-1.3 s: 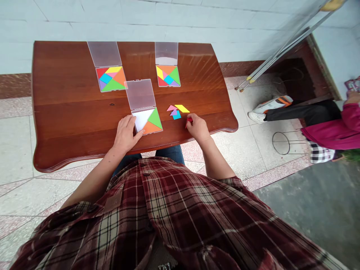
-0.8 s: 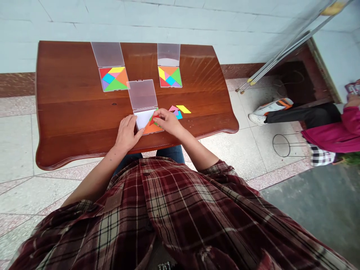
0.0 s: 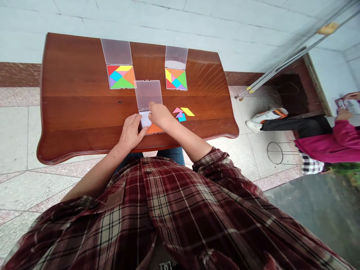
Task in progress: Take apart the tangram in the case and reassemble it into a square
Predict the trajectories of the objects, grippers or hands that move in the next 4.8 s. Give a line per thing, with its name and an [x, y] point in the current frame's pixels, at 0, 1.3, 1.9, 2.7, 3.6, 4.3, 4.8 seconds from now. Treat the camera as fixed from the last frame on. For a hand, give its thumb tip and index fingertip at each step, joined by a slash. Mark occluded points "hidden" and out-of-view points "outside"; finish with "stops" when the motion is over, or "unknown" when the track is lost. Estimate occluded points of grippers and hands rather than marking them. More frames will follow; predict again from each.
yellow parallelogram piece: [187, 112] [187, 112] [185, 110] [186, 109] [188, 109] [188, 106] [165, 111]
left hand: [148, 127]/[143, 117] [137, 128]/[141, 119] stops
right hand: [152, 114]/[147, 112] [147, 117]/[143, 116] [185, 106]/[181, 105] [187, 113]/[187, 110] [189, 114]/[189, 111] [189, 112]/[190, 110] [166, 118]/[166, 114]

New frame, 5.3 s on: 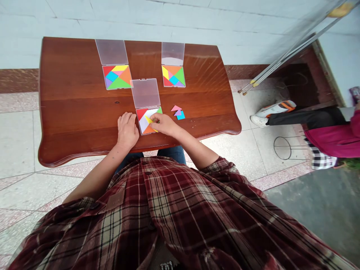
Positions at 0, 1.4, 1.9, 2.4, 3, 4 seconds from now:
yellow parallelogram piece: [150, 120] [162, 104] [160, 105] [152, 113] stops
right hand: [150, 126]/[151, 124] [162, 109]/[163, 108] [160, 112]/[162, 110] [152, 119]/[154, 116] [151, 119]/[154, 117] [156, 116]/[151, 111]

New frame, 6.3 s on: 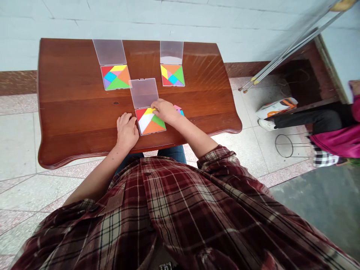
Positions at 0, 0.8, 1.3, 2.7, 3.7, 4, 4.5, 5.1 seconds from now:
blue square piece: [182, 113] [182, 113] [178, 116] [150, 118] [141, 122] stops
purple triangle piece: [179, 112] [179, 112] [176, 113] [147, 120] [140, 122] [136, 121] [130, 118] [132, 119]
left hand: [135, 127]/[138, 120] [135, 127]/[138, 120] [135, 127]/[138, 120] [137, 127]/[140, 121] [142, 126]/[139, 118] [138, 125]/[137, 116] [131, 121]/[129, 115] [132, 124]/[132, 118]
right hand: [156, 111]/[152, 111] [190, 111]/[188, 110] [176, 108]/[175, 103] [155, 122]/[149, 117] [146, 125]/[142, 121] [144, 124]/[139, 120] [151, 124]/[143, 122] [152, 120]/[149, 120]

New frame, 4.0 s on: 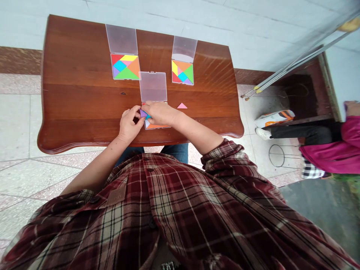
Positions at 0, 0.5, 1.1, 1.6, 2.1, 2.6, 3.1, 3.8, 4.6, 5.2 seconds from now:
purple triangle piece: [143, 113] [137, 109] [139, 111] [140, 112] [140, 112] [142, 112] [148, 117] [148, 119] stops
left hand: [142, 118]/[143, 109] [136, 114]/[135, 107] [137, 116]/[137, 111] [139, 117]/[139, 113] [139, 117]/[140, 113] [142, 116]/[142, 114] [141, 115]/[141, 111] [137, 115]/[139, 111] stops
right hand: [149, 118]/[144, 113] [156, 119]/[148, 116] [158, 115]/[154, 115] [156, 114]/[153, 114] [157, 112]/[154, 112] [149, 112]/[146, 114] [148, 113]/[150, 114] [149, 117]/[149, 118] [150, 120]/[145, 118] [150, 122]/[145, 120]

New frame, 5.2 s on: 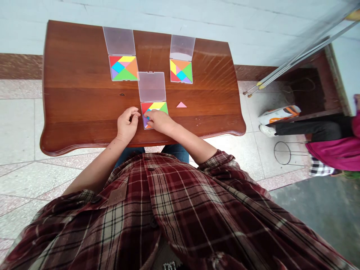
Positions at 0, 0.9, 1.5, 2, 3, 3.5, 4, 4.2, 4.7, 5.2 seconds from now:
pink triangle piece: [181, 105] [181, 106] [181, 107] [156, 109] [155, 110] [154, 111] hidden hidden hidden hidden
right hand: [149, 122]/[145, 120] [177, 107]/[173, 102] [180, 108]/[181, 106] [157, 107]/[155, 109] [160, 109]/[155, 110] [157, 110]/[154, 112] [154, 115]/[149, 114] stops

